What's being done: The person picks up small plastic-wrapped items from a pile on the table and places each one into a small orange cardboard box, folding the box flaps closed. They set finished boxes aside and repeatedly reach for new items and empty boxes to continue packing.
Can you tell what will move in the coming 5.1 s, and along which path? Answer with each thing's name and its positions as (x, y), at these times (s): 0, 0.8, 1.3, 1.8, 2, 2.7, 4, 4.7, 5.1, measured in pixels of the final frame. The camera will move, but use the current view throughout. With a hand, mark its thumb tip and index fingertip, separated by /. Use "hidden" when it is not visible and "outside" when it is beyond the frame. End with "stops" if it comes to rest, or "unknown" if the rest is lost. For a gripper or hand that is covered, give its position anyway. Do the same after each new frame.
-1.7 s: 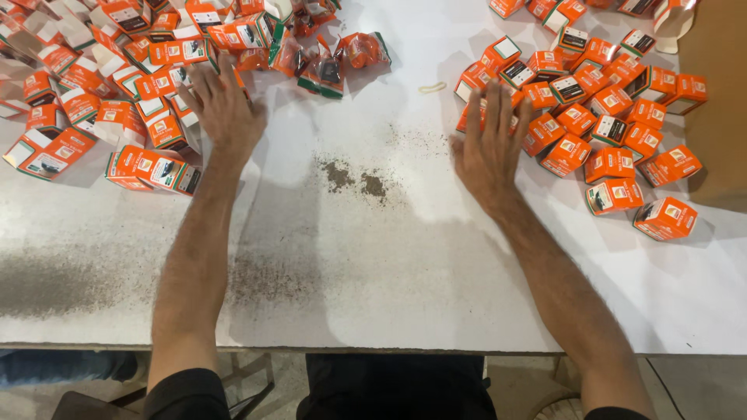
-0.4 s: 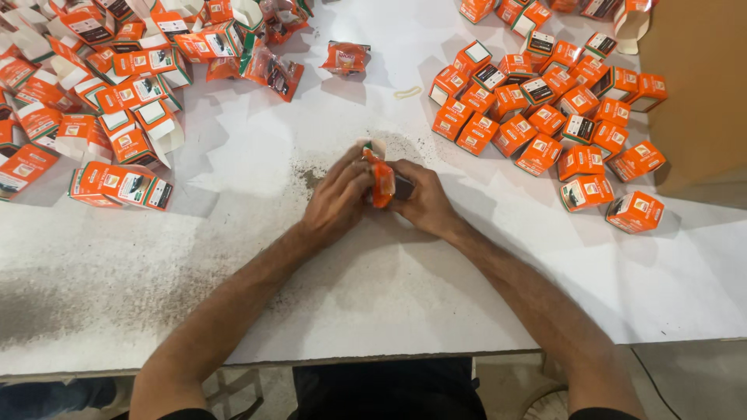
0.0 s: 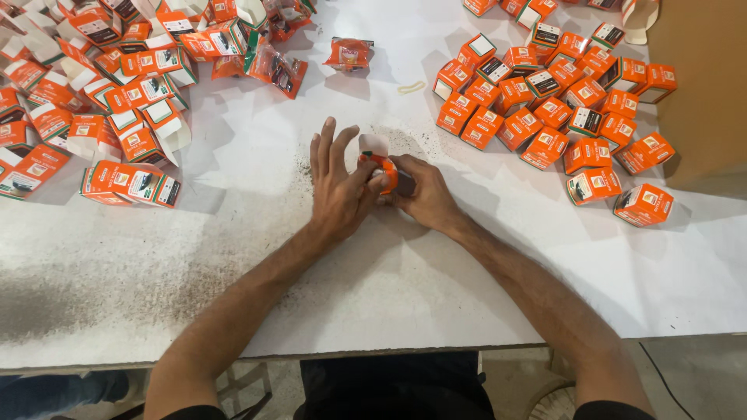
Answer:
small orange cardboard box: (385, 177) (374, 179) (376, 182) (377, 182) (377, 180) (381, 185) (426, 115) stops
small orange cardboard box: (215, 41) (215, 41) (215, 41) (215, 41) (215, 41) (215, 41) (389, 148) (388, 164) (390, 178)
orange plastic-wrapped item: (349, 54) (349, 54) (349, 54) (349, 54) (349, 54) (349, 54) (349, 54) (354, 110) (386, 161)
left hand: (380, 179)/(373, 166) (378, 172)/(379, 163) (375, 170)/(371, 171) (369, 197)/(376, 170) (371, 193)/(378, 175) (371, 196)/(378, 187) (374, 126)/(378, 135) (351, 116)/(346, 100) (387, 178)/(378, 175)
right hand: (379, 201)/(382, 163) (378, 199)/(382, 164) (380, 199)/(385, 172) (376, 198)/(398, 173) (378, 197)/(398, 172) (379, 200)/(386, 179) (395, 170)/(397, 131) (383, 190)/(390, 152) (390, 189)/(388, 153)

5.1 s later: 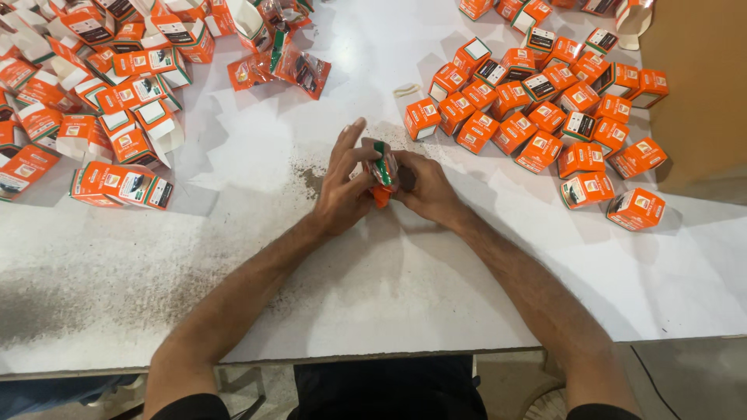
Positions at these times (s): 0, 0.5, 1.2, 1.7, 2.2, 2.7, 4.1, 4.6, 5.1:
small orange cardboard box: (385, 181) (387, 178) (373, 176) (376, 178) (378, 177) (381, 178) (451, 124) stops
small orange cardboard box: (249, 23) (249, 23) (249, 23) (249, 23) (249, 23) (249, 23) (378, 152) (379, 160) (381, 169)
orange plastic-wrapped item: (301, 69) (301, 69) (301, 69) (301, 69) (301, 69) (301, 69) (283, 55) (335, 121) (376, 159)
left hand: (382, 181)/(373, 178) (370, 173)/(373, 158) (371, 164)/(372, 160) (378, 163)/(372, 159) (372, 187)/(373, 164) (373, 199)/(378, 189) (316, 93)/(336, 50) (337, 144)/(332, 122) (376, 174)/(378, 153)
right hand: (385, 192)/(384, 156) (377, 198)/(385, 160) (375, 193)/(382, 164) (375, 193)/(387, 167) (378, 191)/(400, 166) (375, 193)/(392, 162) (382, 174)/(393, 134) (378, 181)/(383, 149) (374, 190)/(380, 147)

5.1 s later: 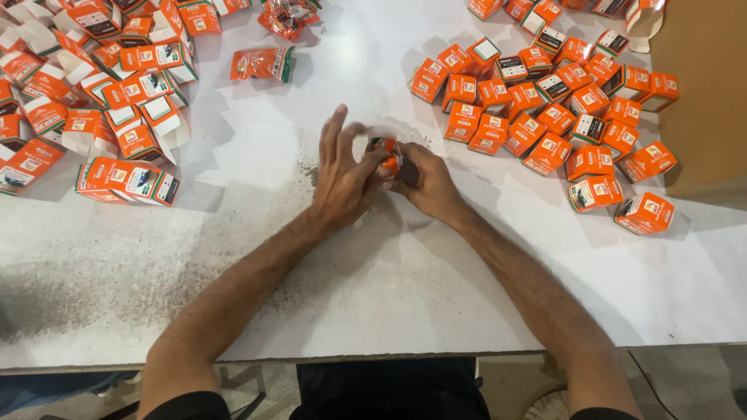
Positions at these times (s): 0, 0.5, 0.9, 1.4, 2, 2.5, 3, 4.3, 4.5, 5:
small orange cardboard box: (391, 167) (383, 163) (382, 162) (390, 168) (389, 165) (421, 131) (432, 98) stops
small orange cardboard box: (165, 120) (165, 120) (165, 120) (165, 120) (165, 120) (165, 120) (375, 175) (383, 171) (386, 172) (378, 170)
orange plastic-wrapped item: (261, 63) (261, 63) (261, 63) (261, 63) (261, 63) (261, 63) (261, 63) (374, 161) (375, 168) (368, 166)
left hand: (383, 173)/(386, 151) (381, 159)/(377, 159) (369, 156)/(378, 153) (377, 162)/(391, 143) (381, 175)/(379, 167) (283, 136)/(293, 105) (360, 176)/(370, 160) (368, 186)/(383, 154) (365, 190)/(381, 160) (373, 160)/(352, 126)
right hand: (381, 188)/(388, 145) (383, 186)/(398, 140) (390, 184)/(386, 151) (383, 186)/(396, 160) (385, 186)/(407, 155) (406, 155)/(416, 123) (368, 205)/(369, 150) (376, 189)/(379, 152) (372, 190)/(379, 151) (369, 192)/(382, 148)

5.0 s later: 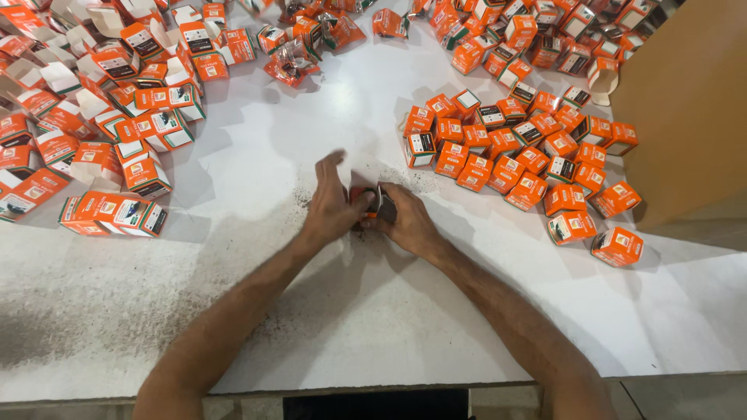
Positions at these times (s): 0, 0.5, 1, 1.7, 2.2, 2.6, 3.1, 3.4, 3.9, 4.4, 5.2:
small orange cardboard box: (371, 205) (364, 203) (369, 207) (373, 202) (423, 161) stops
small orange cardboard box: hidden hidden hidden hidden hidden hidden (202, 88) (369, 164) (371, 175) (374, 180) (380, 201)
orange plastic-wrapped item: hidden hidden hidden hidden hidden hidden (284, 57) (284, 57) (295, 44) (333, 129) (372, 195)
left hand: (367, 195)/(348, 164) (350, 192)/(365, 195) (367, 212)/(373, 192) (369, 224)/(365, 212) (361, 205)/(359, 193) (334, 170)/(333, 159) (214, 97)/(208, 58) (364, 172)/(353, 153) (324, 64)/(313, 30) (335, 139)/(337, 117) (368, 211)/(368, 191)
right hand: (363, 225)/(376, 185) (372, 224)/(370, 196) (365, 222)/(384, 198) (365, 222)/(378, 182) (402, 189)/(410, 153) (380, 206)/(382, 184) (372, 204)/(370, 176) (373, 194)/(382, 152) (375, 196)/(377, 160) (372, 204)/(378, 171) (368, 221)/(369, 188)

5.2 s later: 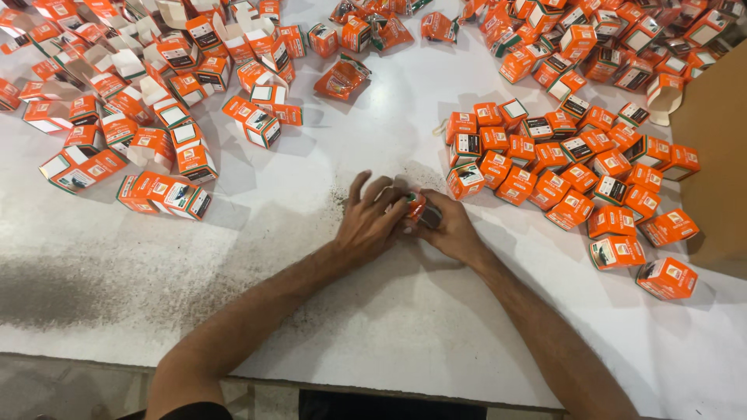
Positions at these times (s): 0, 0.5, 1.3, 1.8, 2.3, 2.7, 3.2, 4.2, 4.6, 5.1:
small orange cardboard box: (420, 212) (406, 208) (410, 207) (400, 211) (404, 213) (446, 175) (470, 166) stops
small orange cardboard box: (252, 121) (252, 121) (252, 121) (252, 121) (252, 121) (252, 121) (363, 184) (414, 208) (418, 209) (409, 205)
orange plastic-wrapped item: (342, 78) (342, 78) (342, 78) (342, 78) (342, 78) (342, 78) (342, 78) (410, 177) (406, 201) (400, 200)
left hand: (406, 221)/(409, 201) (405, 202)/(393, 190) (402, 196)/(398, 196) (398, 231)/(405, 204) (400, 233)/(398, 222) (347, 169)/(342, 141) (372, 207)/(369, 175) (395, 206)/(402, 202) (403, 223)/(410, 189) (407, 194)/(398, 182)
right hand: (405, 229)/(409, 197) (402, 231)/(417, 191) (404, 227)/(421, 191) (405, 229)/(418, 197) (401, 232)/(418, 196) (431, 192)/(451, 157) (395, 222)/(409, 175) (403, 221)/(407, 192) (402, 226)/(412, 194) (400, 224)/(412, 187)

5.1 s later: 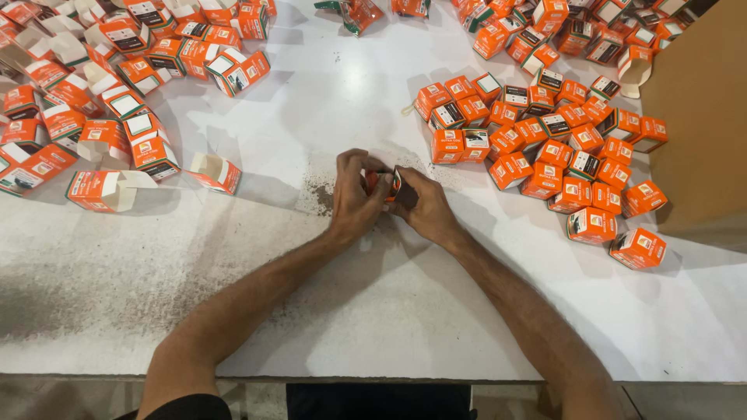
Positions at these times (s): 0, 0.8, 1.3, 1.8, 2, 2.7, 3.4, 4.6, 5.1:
small orange cardboard box: (389, 188) (379, 189) (387, 188) (388, 189) (432, 152) stops
small orange cardboard box: (216, 173) (216, 173) (216, 173) (216, 173) (216, 173) (411, 52) (408, 118) (364, 119) (382, 152)
bunch of plastic-wrapped items: hidden hidden hidden hidden hidden hidden outside (332, 95) (332, 95)
bunch of open orange boxes: hidden hidden hidden hidden hidden hidden outside (177, 28) (257, 31)
left hand: (386, 177)/(376, 165) (381, 181)/(380, 177) (380, 197)/(386, 179) (377, 212)/(388, 198) (292, 165)/(248, 131) (400, 119)/(409, 92) outside (203, 12)/outside (293, 43)/(271, 5)
right hand: (380, 207)/(391, 169) (384, 208)/(390, 184) (385, 204)/(406, 183) (382, 215)/(393, 166) (410, 178)/(434, 138) (396, 194)/(407, 139) (405, 165)/(417, 147) (386, 188)/(387, 157) (386, 199)/(400, 160)

